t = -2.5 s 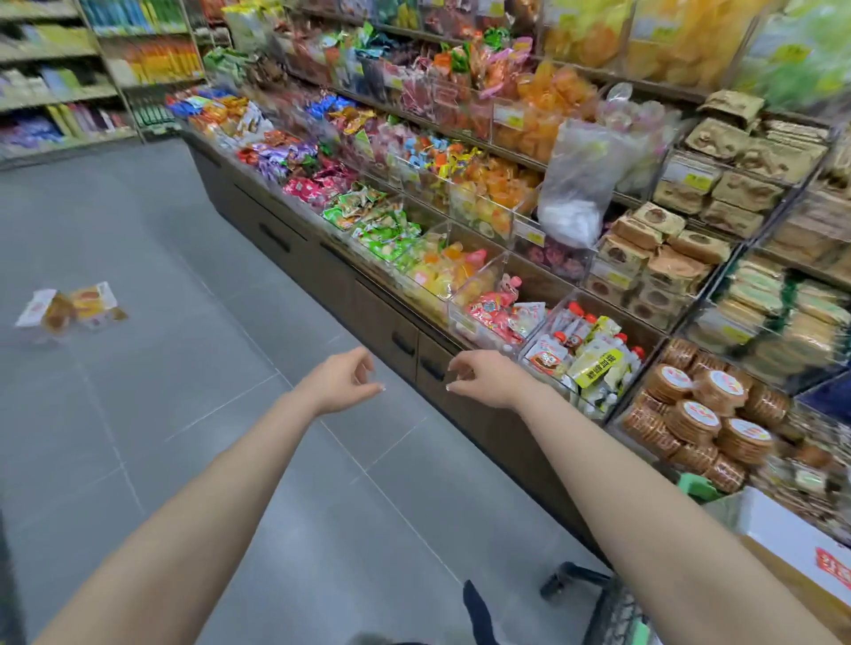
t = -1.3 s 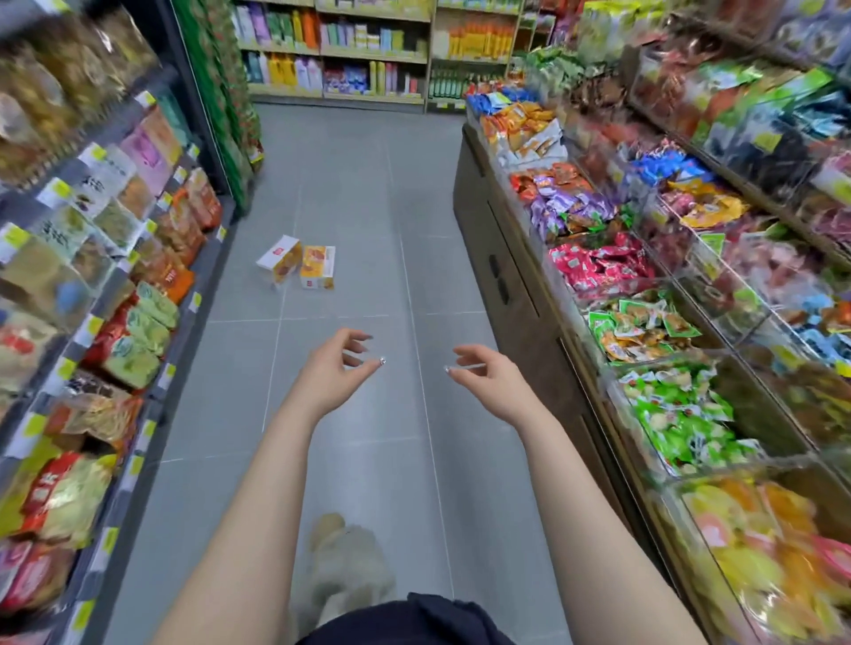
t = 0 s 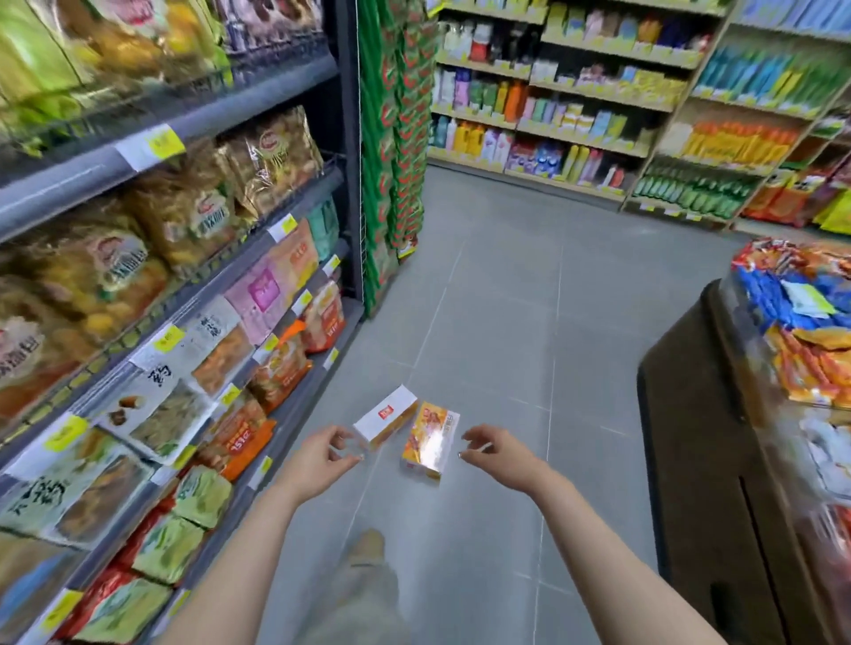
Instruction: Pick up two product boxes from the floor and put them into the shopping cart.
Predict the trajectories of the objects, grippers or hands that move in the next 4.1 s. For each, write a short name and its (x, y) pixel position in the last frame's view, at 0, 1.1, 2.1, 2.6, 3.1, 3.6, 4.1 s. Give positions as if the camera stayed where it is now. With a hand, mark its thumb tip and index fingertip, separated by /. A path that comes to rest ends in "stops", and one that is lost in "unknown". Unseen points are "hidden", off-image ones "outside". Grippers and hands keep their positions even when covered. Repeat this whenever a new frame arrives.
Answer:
yellow and white snack box: (386, 416) (386, 416) (390, 379) (439, 295) (500, 327) (605, 495) outside
left hand: (359, 455)/(355, 438) (380, 386)/(356, 364) (382, 388)/(371, 364) (423, 294)/(427, 270) (477, 315)/(500, 296) (569, 458)/(623, 455) outside
right hand: (462, 450)/(463, 436) (417, 365)/(399, 348) (408, 374)/(392, 353) (458, 299)/(452, 270) (505, 333)/(529, 317) (601, 533)/(661, 517) outside

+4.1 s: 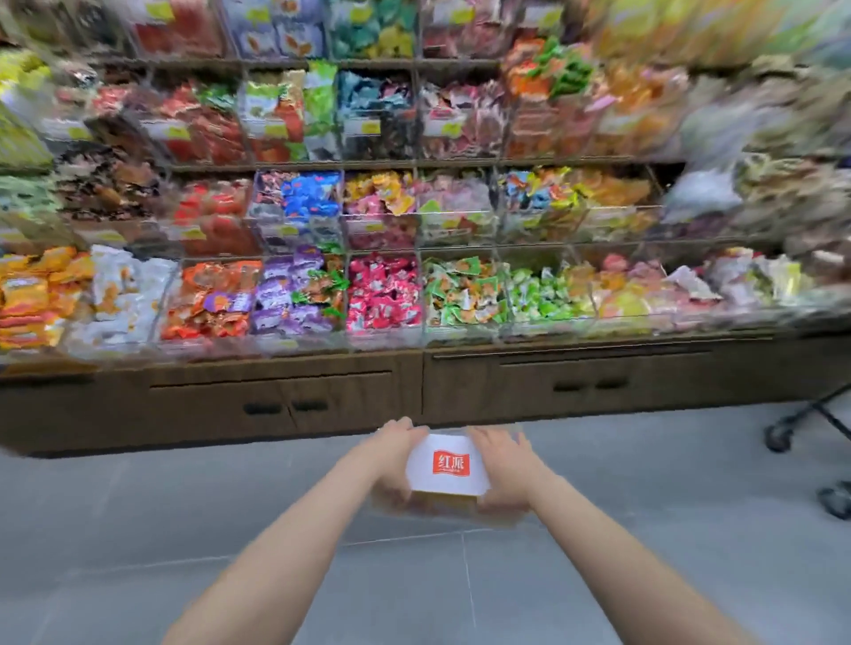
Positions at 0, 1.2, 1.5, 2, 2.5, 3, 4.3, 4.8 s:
yellow and white snack box: (447, 473) outside outside outside outside outside outside outside
left hand: (415, 492)/(428, 429) outside outside outside outside outside outside outside
right hand: (471, 495)/(469, 422) outside outside outside outside outside outside outside

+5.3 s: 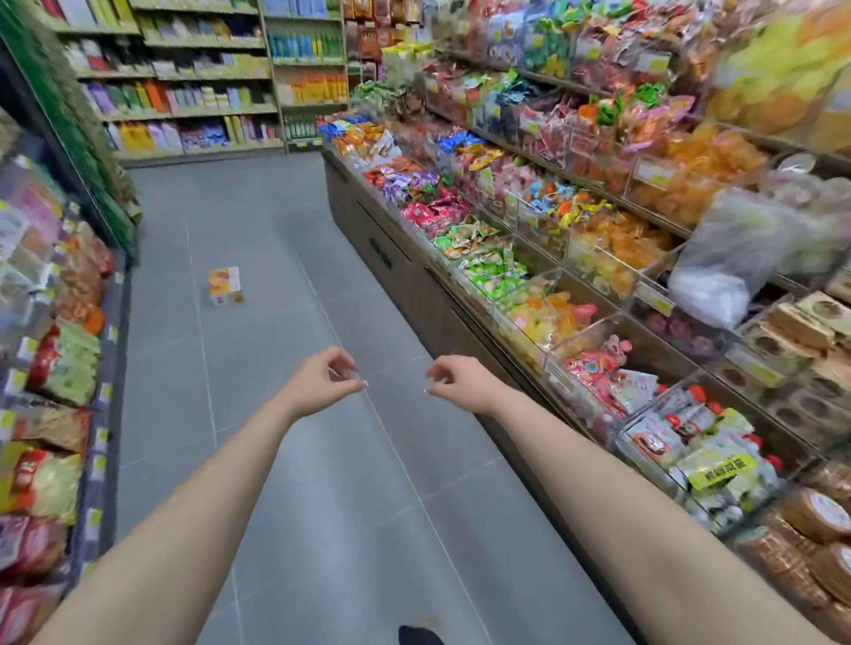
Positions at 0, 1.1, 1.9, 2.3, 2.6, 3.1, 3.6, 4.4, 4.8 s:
yellow and white snack box: (225, 285) (225, 285) (225, 285) (225, 285) (225, 285) (225, 284) (223, 252) (204, 178) (216, 194)
left hand: (360, 386)/(354, 375) (180, 217)/(177, 209) (142, 174)/(141, 173) (141, 181)/(141, 181) (165, 208)/(164, 211) (218, 274)/(214, 282) (214, 244)/(211, 241) (199, 173)/(223, 155) (205, 185)/(236, 165)
right hand: (430, 387)/(431, 379) (222, 207)/(220, 206) (186, 166)/(191, 169) (180, 165)/(185, 167) (199, 196)/(205, 199) (225, 275)/(231, 268) (218, 244)/(232, 238) (202, 164)/(224, 158) (207, 180)/(239, 176)

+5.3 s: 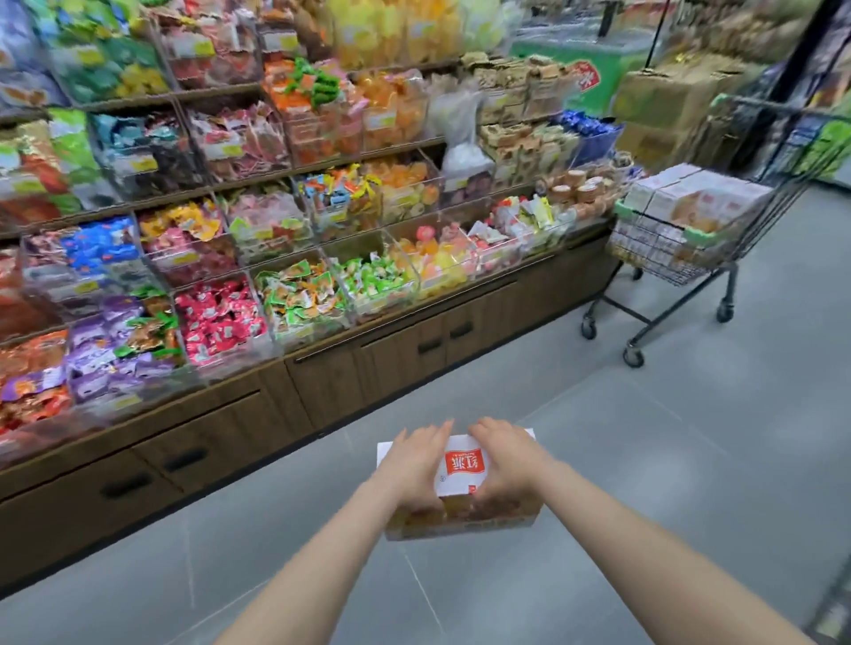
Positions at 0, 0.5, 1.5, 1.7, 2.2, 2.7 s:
yellow and white snack box: (460, 484) (585, 354) (750, 254) (751, 233) (741, 177) (714, 187)
left hand: (459, 497)/(453, 417) (570, 345)/(570, 312) (744, 236)/(739, 216) (742, 221)/(727, 199) (713, 199)/(694, 188) (707, 215)/(676, 202)
right hand: (463, 494)/(464, 438) (596, 354)/(605, 322) (784, 251)/(777, 233) (783, 226)/(777, 210) (777, 165)/(763, 149) (740, 177)/(723, 162)

